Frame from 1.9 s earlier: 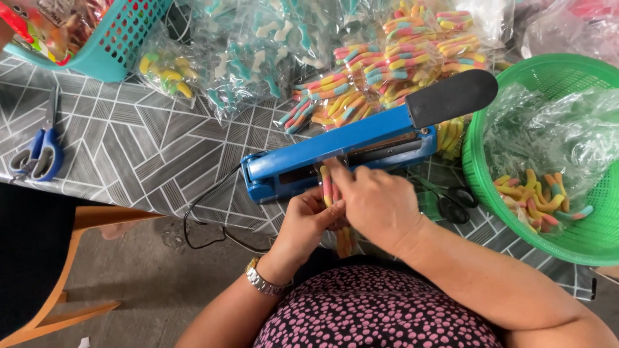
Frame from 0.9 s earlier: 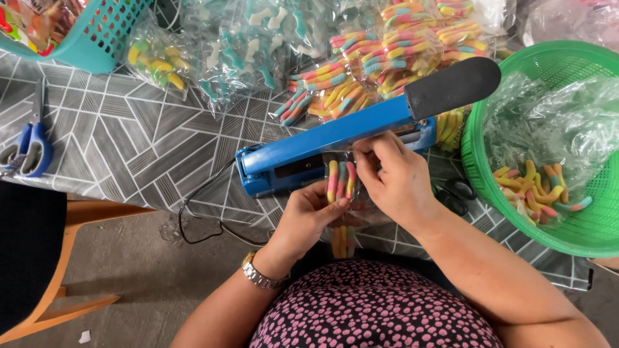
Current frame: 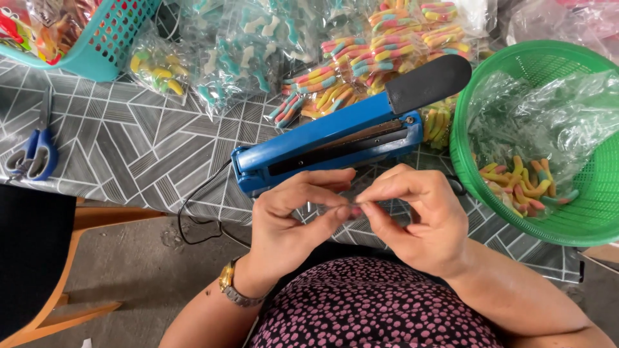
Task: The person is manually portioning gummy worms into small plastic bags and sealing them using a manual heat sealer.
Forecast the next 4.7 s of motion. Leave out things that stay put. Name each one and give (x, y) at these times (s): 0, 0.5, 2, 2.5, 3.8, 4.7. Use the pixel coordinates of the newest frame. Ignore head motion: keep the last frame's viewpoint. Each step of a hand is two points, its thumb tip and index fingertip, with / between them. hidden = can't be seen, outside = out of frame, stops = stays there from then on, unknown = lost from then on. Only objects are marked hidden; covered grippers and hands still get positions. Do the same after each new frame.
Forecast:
small clear plastic bag: hidden hidden (346, 191) (360, 191) (360, 178) (352, 181)
left hand: (352, 208)/(350, 202) (331, 207)/(332, 202) (363, 242)/(367, 237) (343, 217)/(355, 205) (355, 199)/(335, 154) (280, 185)/(260, 169)
right hand: (359, 203)/(376, 187) (394, 205)/(413, 186) unknown

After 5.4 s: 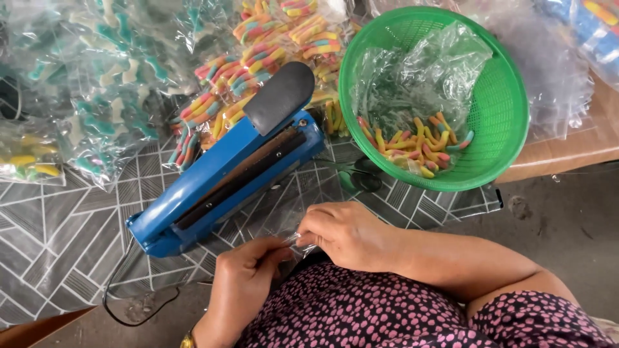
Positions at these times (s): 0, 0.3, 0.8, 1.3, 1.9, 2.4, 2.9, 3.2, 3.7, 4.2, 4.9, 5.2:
small clear plastic bag: (290, 244) (286, 248) (286, 246) (289, 244) (285, 239) (273, 240) (258, 256) (261, 247) (267, 229) (269, 233) (275, 231) (270, 233)
small bunch of gummy worms: hidden hidden hidden (446, 127) (452, 127) (310, 184) (302, 214) (293, 205) (299, 198) (301, 207) (292, 223) (282, 226)
left hand: (282, 252)/(290, 245) (270, 253)/(278, 242) (272, 253)/(279, 241) (276, 253)/(282, 238) (273, 247)/(277, 235) (266, 235)/(280, 226) (264, 253)/(281, 228) (262, 249)/(274, 223) (266, 235)/(261, 213) (269, 237)/(275, 218) (290, 241)/(282, 225) (292, 247)/(283, 223)
right hand: (300, 241)/(309, 238) (384, 145)/(377, 142) (422, 120)/(410, 109) (441, 127)/(446, 117) (454, 115)/(451, 112) (332, 176)/(317, 163) (314, 195)/(298, 191) (308, 194)/(296, 186) (312, 192)/(300, 181) (312, 207)/(297, 200) (300, 231)/(282, 216) (294, 225)/(276, 211)

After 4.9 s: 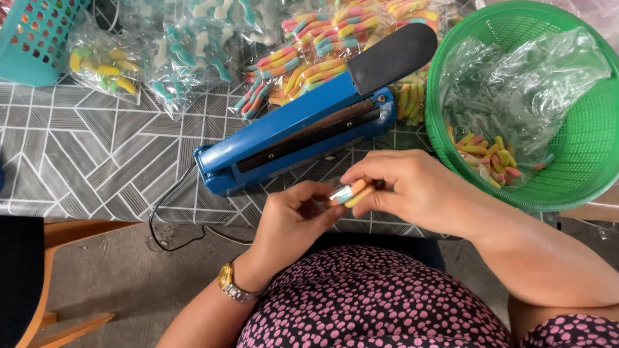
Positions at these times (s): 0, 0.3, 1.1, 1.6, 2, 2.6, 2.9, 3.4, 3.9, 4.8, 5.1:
small clear plastic bag: (339, 196) (337, 197) (329, 205) (328, 225) (315, 227) (311, 213) (338, 184) (341, 225) (342, 220) (338, 198) (307, 162)
small bunch of gummy worms: (352, 194) (342, 195) (333, 203) hidden hidden hidden (333, 211) (342, 224) (334, 236) (339, 209) (307, 167)
left hand: (343, 213)/(338, 195) (344, 218)/(341, 193) (343, 214)/(327, 162) (343, 232)/(342, 186) (344, 225)/(333, 177) (334, 221)/(327, 191) (336, 225)/(333, 211) (350, 235)/(347, 224) (352, 250)/(341, 241) (351, 230)/(352, 241) (325, 182)/(333, 188)
right hand: (359, 204)/(343, 186) (357, 196)/(343, 178) (341, 212)/(336, 186) (336, 224)/(347, 229) (342, 218)/(325, 221) (316, 206)/(328, 205) (347, 230)/(362, 158) (348, 216)/(347, 214) (332, 223)/(334, 221) (341, 180)/(343, 159) (325, 192)/(322, 157)

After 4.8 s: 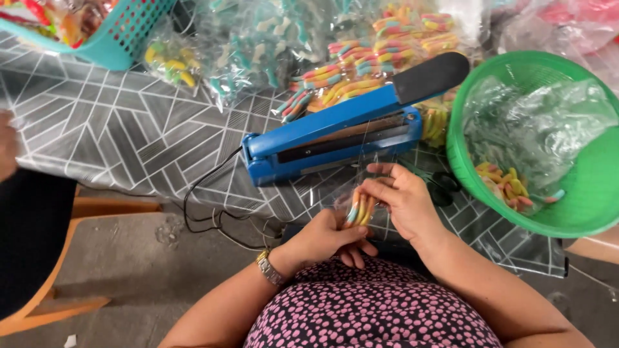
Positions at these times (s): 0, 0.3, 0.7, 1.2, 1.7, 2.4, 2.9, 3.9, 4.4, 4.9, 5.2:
small clear plastic bag: (361, 198) (339, 161) (327, 156) (322, 155) (324, 161) (324, 156) (326, 161) stops
small bunch of gummy worms: (361, 209) (338, 166) (327, 158) (322, 159) (324, 162) (324, 158) (326, 163) stops
left hand: (370, 228)/(369, 240) (352, 182)/(357, 189) (341, 172)/(344, 186) (326, 171)/(345, 178) (329, 172)/(351, 179) (336, 176)/(344, 181) (339, 180)/(339, 178) (338, 187)/(347, 190) (333, 176)/(344, 186) stops
right hand: (366, 183)/(369, 165) (353, 188)/(355, 156) (322, 170)/(321, 138) (361, 137)/(353, 125) (332, 67)/(352, 64) (345, 74)/(349, 73) (350, 75)/(352, 76) (356, 94)/(351, 83) (357, 93)/(352, 80) (358, 95)/(353, 88) (359, 86)/(356, 84)

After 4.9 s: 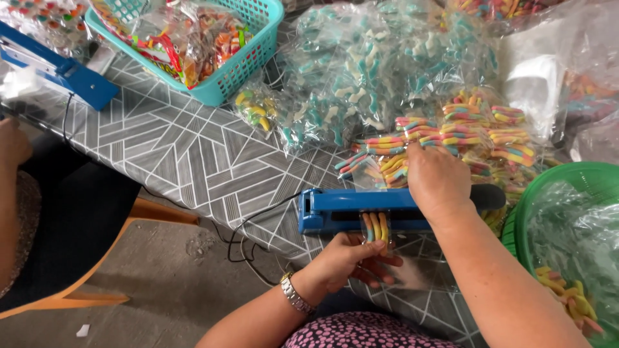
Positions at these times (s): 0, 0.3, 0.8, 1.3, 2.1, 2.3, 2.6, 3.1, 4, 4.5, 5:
small bunch of gummy worms: (375, 228) (378, 227) (376, 229) (377, 231) (374, 229) (377, 230) (379, 229) (379, 228) (379, 240) stops
left hand: (385, 238)/(393, 257) (386, 242)/(392, 253) (387, 245)/(387, 251) (384, 241)/(384, 251) (382, 241)/(383, 248) (383, 238)/(384, 245) (384, 237)/(384, 236) (388, 242)/(387, 231) (386, 254)/(389, 247) (385, 252)/(387, 240) (385, 243)/(382, 239)
right hand: (421, 166)/(416, 159) (424, 160)/(421, 156) (422, 150)/(425, 146) (405, 231)/(393, 207) (388, 231)/(379, 216) (406, 234)/(391, 213) (410, 229)/(393, 208) (418, 227)/(410, 217) (416, 150)/(426, 144) (415, 154)/(420, 145) (417, 160)/(420, 164)

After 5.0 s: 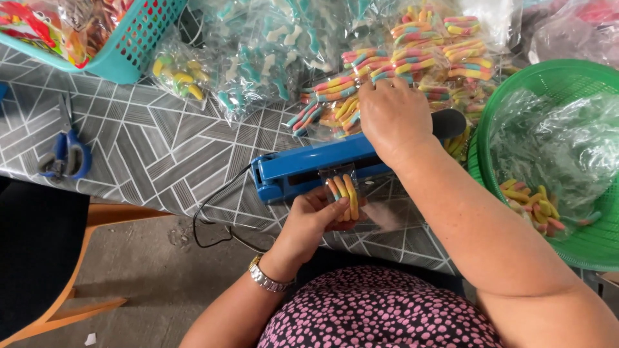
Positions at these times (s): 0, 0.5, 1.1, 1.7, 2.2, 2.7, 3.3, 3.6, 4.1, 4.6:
small clear plastic bag: (342, 191) (343, 191) (344, 191) (342, 191) (343, 191) (338, 184) (342, 190) (340, 181) (368, 194) (367, 189)
small bunch of gummy worms: (343, 195) (343, 195) (344, 194) (343, 195) (343, 195) (343, 194) (343, 193) (341, 184) (369, 217) hidden
left hand: (348, 197)/(347, 192) (346, 198)/(355, 190) (345, 198)/(354, 191) (344, 200)/(354, 192) (344, 200)/(347, 192) (344, 201)/(347, 197) (346, 198)/(349, 177) (344, 188)/(343, 162) (373, 232)/(370, 178) (368, 217)/(366, 211)
right hand: (369, 99)/(373, 103) (371, 101)/(370, 80) (373, 101)/(372, 93) (377, 100)/(371, 101) (371, 189)/(354, 157) (343, 185)/(332, 174) (375, 186)/(372, 173) (380, 184)/(375, 169) (383, 180)/(375, 176) (384, 210)/(385, 221)

